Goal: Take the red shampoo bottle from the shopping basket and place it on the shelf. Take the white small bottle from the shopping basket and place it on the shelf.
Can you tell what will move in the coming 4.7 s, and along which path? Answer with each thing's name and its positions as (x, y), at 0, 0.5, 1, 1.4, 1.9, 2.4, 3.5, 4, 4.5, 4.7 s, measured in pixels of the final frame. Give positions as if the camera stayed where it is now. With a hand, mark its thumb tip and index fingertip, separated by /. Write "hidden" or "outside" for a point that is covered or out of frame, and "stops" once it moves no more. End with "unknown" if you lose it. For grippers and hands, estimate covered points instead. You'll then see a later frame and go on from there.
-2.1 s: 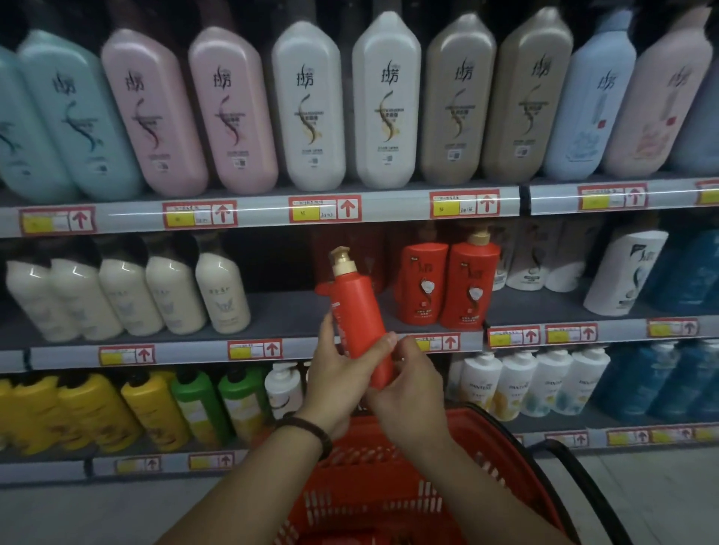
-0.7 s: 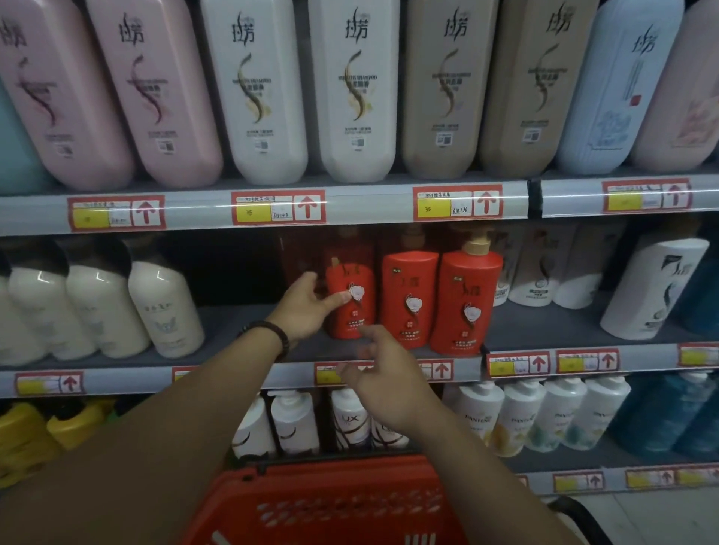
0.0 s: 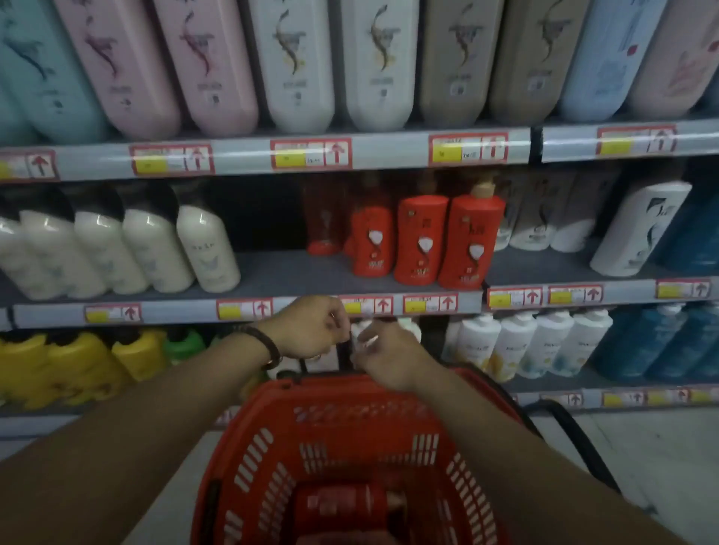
small white bottle with gold pump: hidden outside outside (323, 485) (356, 342) (364, 280) (586, 240) (576, 224) stops
left hand: (345, 334)/(343, 331) (328, 499)/(320, 484) (335, 505)/(341, 485) (347, 513)/(350, 462) (381, 353)/(355, 326) (406, 310)/(354, 284) (602, 265)/(609, 205) (595, 235)/(571, 219) (561, 256)/(562, 246) (524, 312)/(522, 308)
right hand: (351, 355)/(359, 345) outside/(376, 519) outside/(384, 536) (376, 512)/(345, 443) (370, 389)/(391, 353) (375, 345)/(391, 311) (589, 275)/(602, 253) (583, 270)/(593, 243) (583, 286)/(587, 260) (550, 307)/(548, 289)

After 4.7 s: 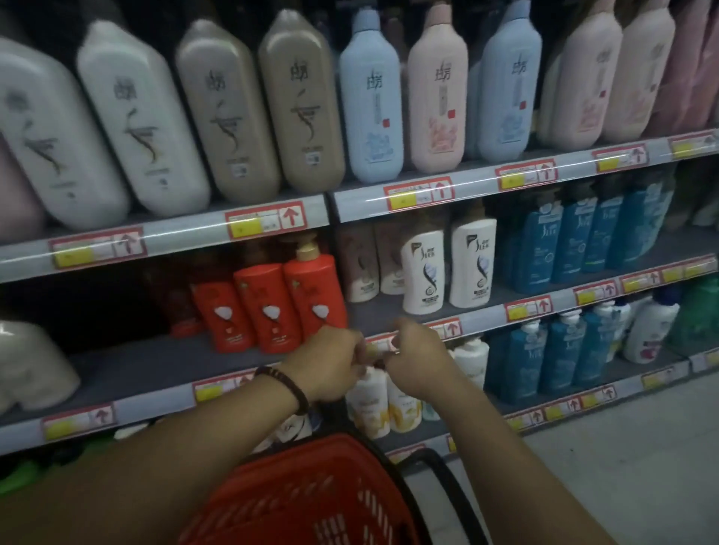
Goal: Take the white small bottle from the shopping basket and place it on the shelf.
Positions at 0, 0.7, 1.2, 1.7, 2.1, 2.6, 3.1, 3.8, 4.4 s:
red pump shampoo bottle: outside outside outside outside outside (78, 458) (61, 408) (96, 370) (137, 329)
left hand: (364, 367)/(363, 363) outside outside outside outside/(187, 539) (156, 462)/(170, 408) (152, 414)/(140, 373) (159, 390)/(133, 355) (162, 338)/(138, 315)
right hand: (390, 356)/(391, 337) outside unknown

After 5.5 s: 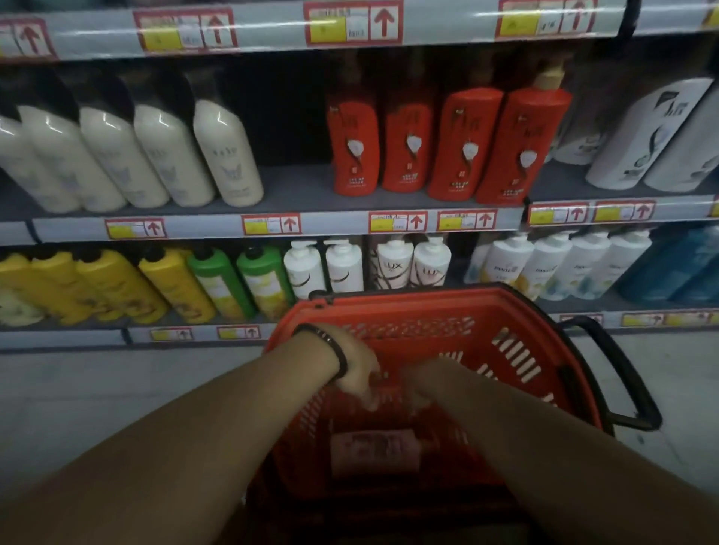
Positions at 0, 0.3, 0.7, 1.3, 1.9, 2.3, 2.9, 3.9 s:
small white bottle with gold pump: (375, 452) (375, 452) (364, 452) (371, 430) (379, 340) (412, 225) (552, 113) (640, 127)
left hand: (378, 403)/(371, 375) (399, 382)/(394, 358) (381, 376)/(367, 362) (368, 369)/(370, 342) (410, 354)/(399, 335) (414, 241)/(405, 205) (608, 160)/(516, 107) (635, 145)/(611, 124)
right hand: (394, 402)/(396, 390) (397, 450)/(392, 414) (398, 459)/(394, 433) (402, 430)/(396, 407) (417, 329)/(407, 286) (419, 266)/(417, 236) (515, 210)/(549, 156) (608, 155)/(653, 116)

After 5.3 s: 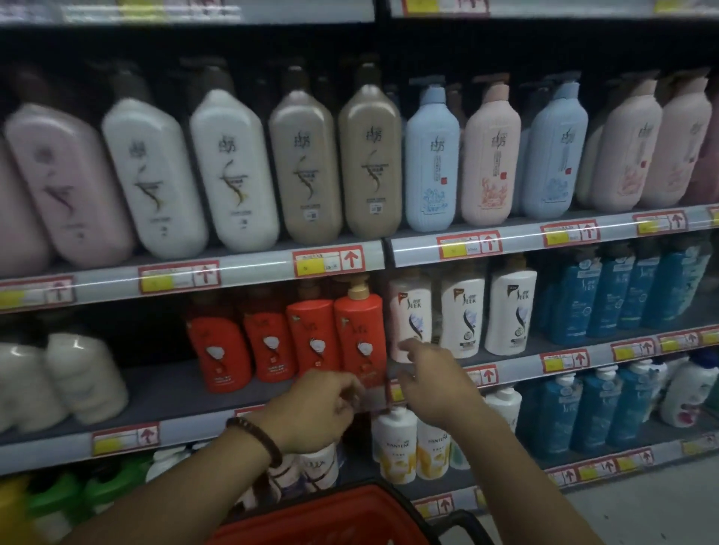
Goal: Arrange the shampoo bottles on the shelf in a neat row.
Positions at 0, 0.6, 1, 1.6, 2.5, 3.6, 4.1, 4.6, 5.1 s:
large pink pump bottle: (70, 185) (70, 185) (70, 185) (27, 200) outside outside stops
large pink pump bottle: (13, 214) (13, 214) (13, 214) (13, 214) (13, 214) (66, 193) (37, 191) stops
left hand: (347, 405)/(364, 397) (13, 318)/(23, 298) outside (24, 284)/outside (29, 288)/outside (97, 282)/(28, 232) (87, 282)/(3, 234) (95, 276)/(55, 228) (148, 266)/(102, 217)
right hand: (402, 366)/(399, 347) (53, 314)/(73, 267) outside outside outside (45, 188)/(85, 175) (29, 193)/(84, 190) (100, 147)/(123, 117) (137, 195)/(173, 177)

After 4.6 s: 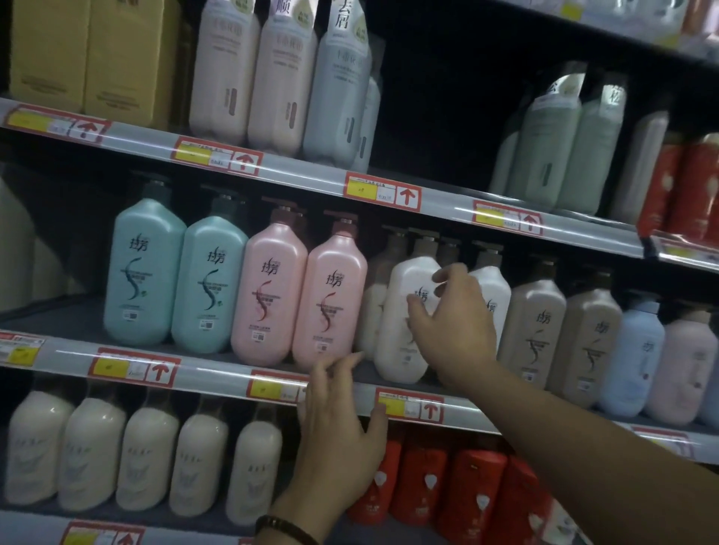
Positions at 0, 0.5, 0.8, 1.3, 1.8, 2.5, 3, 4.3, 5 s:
large white pump bottle: (407, 319) (410, 320) (402, 316) (389, 314) stops
large white pump bottle: (488, 301) (488, 301) (488, 301) (488, 301) (488, 301) (473, 326) (465, 325) (445, 321) (445, 321)
left hand: (382, 402)/(362, 351) (418, 402)/(378, 341) (423, 407)/(381, 348) (414, 408)/(368, 345) (465, 441)/(458, 383) (476, 374)/(470, 339) (485, 407)/(457, 332) (535, 369)/(519, 353) (522, 377)/(520, 353)
right hand: (412, 294)/(435, 276) (402, 327)/(427, 317) (399, 330)/(420, 321) (388, 332)/(407, 323) (482, 339)/(500, 319) (482, 359)/(485, 335) (466, 346)/(471, 345) (553, 386)/(565, 357) (536, 363)/(548, 333)

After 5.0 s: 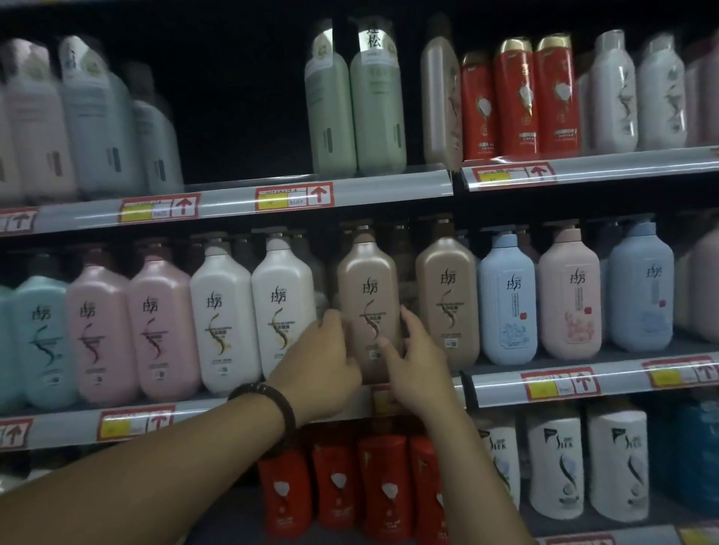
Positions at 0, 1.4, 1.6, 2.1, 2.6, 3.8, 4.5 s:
large brown pump bottle: (368, 306) (345, 307) stops
large brown pump bottle: (447, 303) (447, 301) (441, 303) (425, 304) (406, 302) stops
light blue pump bottle: (508, 305) (508, 305) (508, 305) (508, 305) (508, 305) (482, 303) (482, 308)
left hand: (353, 353)/(349, 328) (432, 357)/(431, 310) (434, 363)/(434, 324) (428, 385)/(420, 344) (405, 382)/(417, 334) (482, 353)/(465, 328) (507, 379)/(485, 324)
right hand: (378, 334)/(399, 298) (462, 350)/(483, 329) (455, 346)/(467, 328) (435, 344)/(452, 314) (422, 349)/(431, 319) (512, 354)/(517, 330) (511, 364)/(512, 331)

